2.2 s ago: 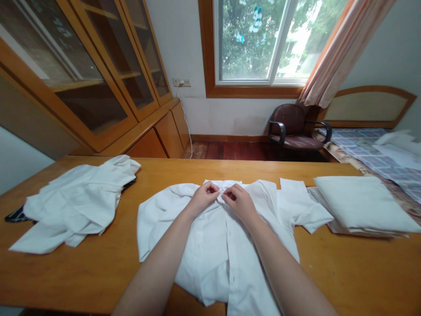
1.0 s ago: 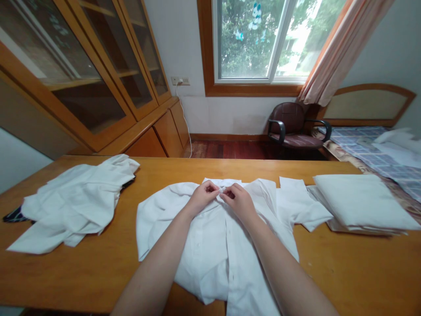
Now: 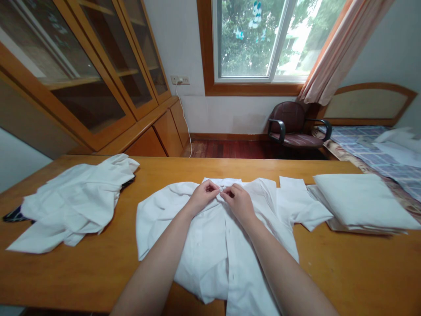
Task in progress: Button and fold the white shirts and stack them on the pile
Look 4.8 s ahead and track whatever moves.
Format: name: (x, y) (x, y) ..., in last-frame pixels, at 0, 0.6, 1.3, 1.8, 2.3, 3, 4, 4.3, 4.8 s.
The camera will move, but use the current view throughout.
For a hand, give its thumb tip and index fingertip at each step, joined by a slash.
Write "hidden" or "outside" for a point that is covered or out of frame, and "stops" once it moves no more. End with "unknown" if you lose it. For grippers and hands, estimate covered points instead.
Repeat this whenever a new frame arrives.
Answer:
left hand: (220, 191)/(217, 191) (215, 189)/(220, 185) (214, 187)/(219, 186) (213, 185)/(217, 184) (213, 185)/(217, 183) (220, 193)/(219, 193) (205, 185)/(206, 179) (204, 181)/(203, 182) (200, 175)/(202, 172)
right hand: (223, 193)/(223, 195) (226, 191)/(225, 192) (228, 191)/(224, 183) (230, 189)/(228, 181) (233, 188)/(230, 182) (229, 191)/(227, 181) (233, 187)/(232, 193) (236, 185)/(233, 192) (236, 184)/(235, 175)

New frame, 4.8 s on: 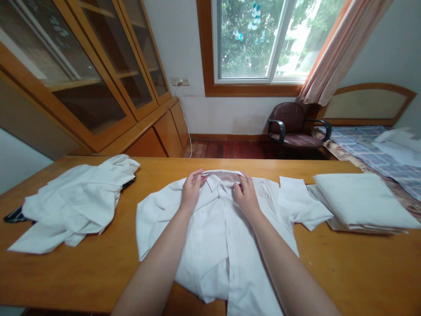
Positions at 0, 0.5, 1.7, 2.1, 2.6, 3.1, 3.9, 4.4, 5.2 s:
left hand: (201, 176)/(203, 173) (208, 186)/(213, 184) (212, 201)/(207, 205) (199, 207)/(200, 207) (197, 209)/(199, 209) (204, 234)/(206, 238) (220, 192)/(222, 194) (214, 193)/(219, 192) (214, 189)/(217, 183)
right hand: (237, 184)/(235, 175) (236, 187)/(233, 182) (236, 188)/(229, 187) (243, 185)/(237, 184) (243, 186)/(237, 185) (242, 186)/(236, 185) (240, 186)/(235, 184) (232, 187)/(229, 187) (227, 212)/(227, 210)

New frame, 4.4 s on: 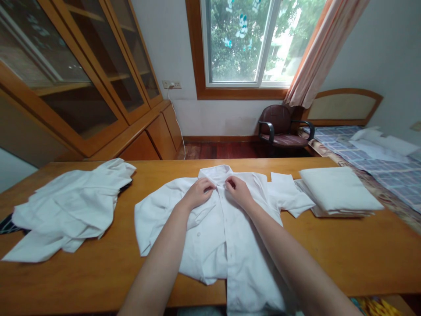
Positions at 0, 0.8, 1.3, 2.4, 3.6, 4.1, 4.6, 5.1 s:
left hand: (211, 191)/(216, 191) (211, 188)/(214, 182) (210, 189)/(211, 183) (210, 202)/(214, 200) (217, 200)/(216, 203) (213, 200)/(216, 202) stops
right hand: (228, 185)/(225, 185) (224, 208)/(224, 206) (220, 202)/(223, 206) (222, 201)/(222, 203) (225, 197)/(223, 200) stops

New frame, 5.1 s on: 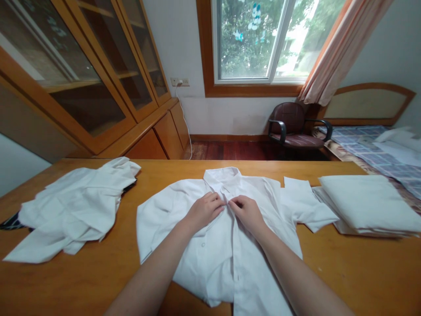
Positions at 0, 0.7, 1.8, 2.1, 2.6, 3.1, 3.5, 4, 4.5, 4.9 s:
left hand: (222, 209)/(225, 207) (223, 209)/(224, 208) (221, 205)/(220, 204) (221, 204)/(221, 201) (221, 205)/(226, 202) (222, 205)/(221, 199) stops

